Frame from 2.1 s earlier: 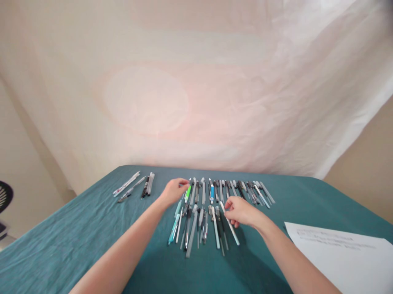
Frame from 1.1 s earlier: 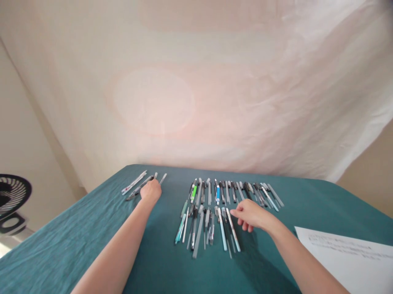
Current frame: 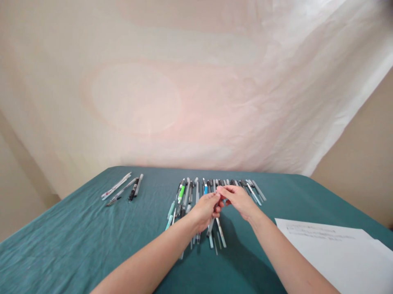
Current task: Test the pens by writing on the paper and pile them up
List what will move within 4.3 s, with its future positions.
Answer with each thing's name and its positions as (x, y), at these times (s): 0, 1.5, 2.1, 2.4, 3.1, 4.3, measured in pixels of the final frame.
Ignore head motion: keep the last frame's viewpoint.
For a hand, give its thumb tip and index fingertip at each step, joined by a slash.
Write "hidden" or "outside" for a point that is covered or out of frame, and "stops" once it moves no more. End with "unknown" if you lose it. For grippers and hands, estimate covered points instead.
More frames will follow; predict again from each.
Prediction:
frosted translucent pen: (213, 217) (211, 205) (202, 197) (203, 186) (196, 184) (216, 192)
left hand: (223, 192)/(223, 201) (211, 191)/(211, 194) (198, 178)/(200, 181) (203, 181)/(206, 180) (202, 183)/(203, 186) (216, 193)/(214, 198)
right hand: (220, 188)/(217, 195) (218, 204)/(221, 206) (209, 209)/(207, 220) (214, 199)/(214, 211) (216, 191)/(217, 203) (231, 205)/(228, 214)

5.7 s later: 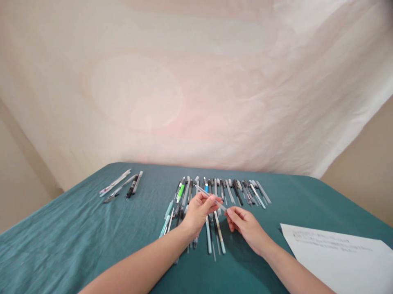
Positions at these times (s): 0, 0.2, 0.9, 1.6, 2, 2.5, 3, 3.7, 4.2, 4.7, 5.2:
frosted translucent pen: (212, 198) (212, 198) (210, 198) (206, 192) (206, 192) (191, 179) (190, 180) (207, 195) (208, 196) (210, 200) (224, 215)
thin black ink refill: hidden hidden hidden (218, 214) (219, 217) (219, 222) (234, 222) (231, 233) (231, 235) (229, 235) (225, 237)
left hand: (214, 197)/(213, 200) (214, 197)/(212, 200) (213, 195)/(210, 198) (209, 188)/(208, 191) (208, 187)/(207, 190) (193, 177)/(194, 179) (193, 177)/(193, 180) (209, 190)/(210, 195) (212, 192)/(212, 197) (212, 193)/(214, 198) (229, 211)/(226, 223)
right hand: (229, 210)/(227, 219) (231, 209)/(225, 219) (228, 213)/(225, 216) (223, 220)/(221, 225) (225, 220)/(222, 228) (230, 236)/(231, 246) (250, 237)/(259, 253) (230, 223)/(229, 226) (227, 220)/(221, 218) (228, 223)/(226, 223) (232, 209)/(229, 213)

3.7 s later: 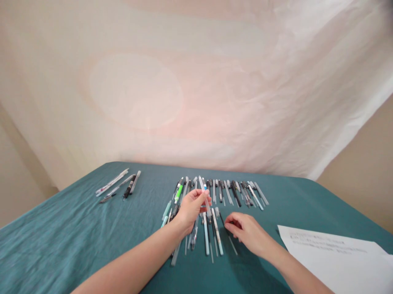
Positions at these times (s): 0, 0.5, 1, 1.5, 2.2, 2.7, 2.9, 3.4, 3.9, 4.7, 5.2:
frosted translucent pen: (205, 196) (207, 197) (208, 201) (222, 217) (230, 229) (228, 233) stops
frosted translucent pen: (135, 182) (135, 182) (135, 182) (135, 182) (135, 182) (135, 182) (135, 182) (128, 177) (165, 168) (244, 234) (239, 241)
left hand: (208, 191)/(208, 196) (211, 193)/(210, 198) (211, 195)/(212, 199) (227, 213)/(224, 224) (189, 180)/(191, 183) unknown
right hand: (228, 224)/(227, 228) (225, 221)/(219, 219) (226, 225)/(224, 224) (230, 210)/(227, 215) (229, 213)/(232, 223) (228, 217)/(233, 229) (228, 217)/(232, 228) (228, 217)/(232, 228) (232, 211)/(230, 213) (243, 203)/(242, 210) (241, 205)/(241, 216)

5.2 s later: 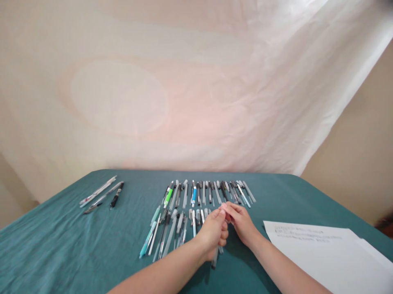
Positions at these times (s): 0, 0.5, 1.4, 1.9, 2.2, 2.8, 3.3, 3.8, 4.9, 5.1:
frosted translucent pen: (218, 240) (214, 240) (200, 218) (202, 219) (203, 219) (199, 200) (203, 195) stops
left hand: (225, 209)/(227, 218) (226, 208)/(227, 216) (203, 195)/(204, 195) (205, 196)/(207, 196) (206, 195)/(209, 195) (193, 186)/(196, 186) (205, 193)/(206, 192) (204, 194)/(204, 195) stops
right hand: (225, 205)/(226, 216) (224, 205)/(226, 215) (216, 209)/(216, 212) (217, 220)/(213, 209) (216, 219)/(212, 210) (221, 207)/(216, 221) (225, 204)/(222, 213) (226, 206)/(223, 214) (225, 204)/(220, 212) (223, 204)/(220, 212)

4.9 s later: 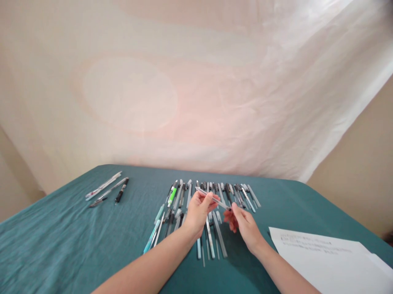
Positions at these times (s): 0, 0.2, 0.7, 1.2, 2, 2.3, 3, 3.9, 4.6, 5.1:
frosted translucent pen: (212, 198) (212, 198) (212, 198) (211, 198) (211, 198) (209, 196) (189, 177) (213, 197) (214, 199) (218, 207)
thin black ink refill: hidden hidden hidden hidden hidden hidden (224, 214) (227, 227) (232, 235) (226, 239)
left hand: (212, 193)/(210, 197) (211, 193)/(209, 197) (211, 193)/(209, 197) (212, 194)/(209, 197) (211, 193)/(208, 197) (209, 192)/(206, 195) (190, 173)/(188, 176) (213, 190)/(211, 194) (213, 191)/(212, 196) (218, 196)/(219, 202)
right hand: (232, 206)/(226, 215) (231, 207)/(226, 215) (231, 206)/(225, 216) (230, 208)/(225, 215) (228, 208)/(224, 216) (226, 212)/(225, 213) (232, 226)/(233, 232) (234, 239)/(235, 236) (229, 227)/(233, 233) (227, 222)/(229, 232)

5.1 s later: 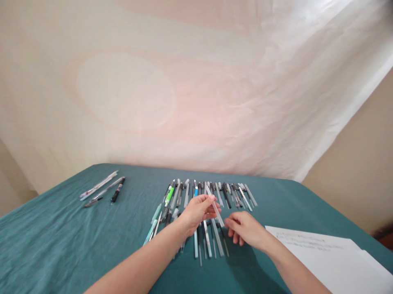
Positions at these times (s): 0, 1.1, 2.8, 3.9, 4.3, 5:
frosted translucent pen: (215, 207) (226, 230) (228, 234) stops
black pen: (118, 190) (118, 190) hidden (192, 193) (239, 208) (234, 209)
clear gray pen: (109, 188) (109, 188) hidden (141, 192) stops
left hand: (216, 196)/(217, 201) (201, 186)/(199, 183) unknown
right hand: (224, 221)/(226, 231) (225, 224)/(227, 227) (224, 218)/(227, 227) (235, 204)/(231, 213) (245, 197)/(242, 204) (241, 197)/(239, 204)

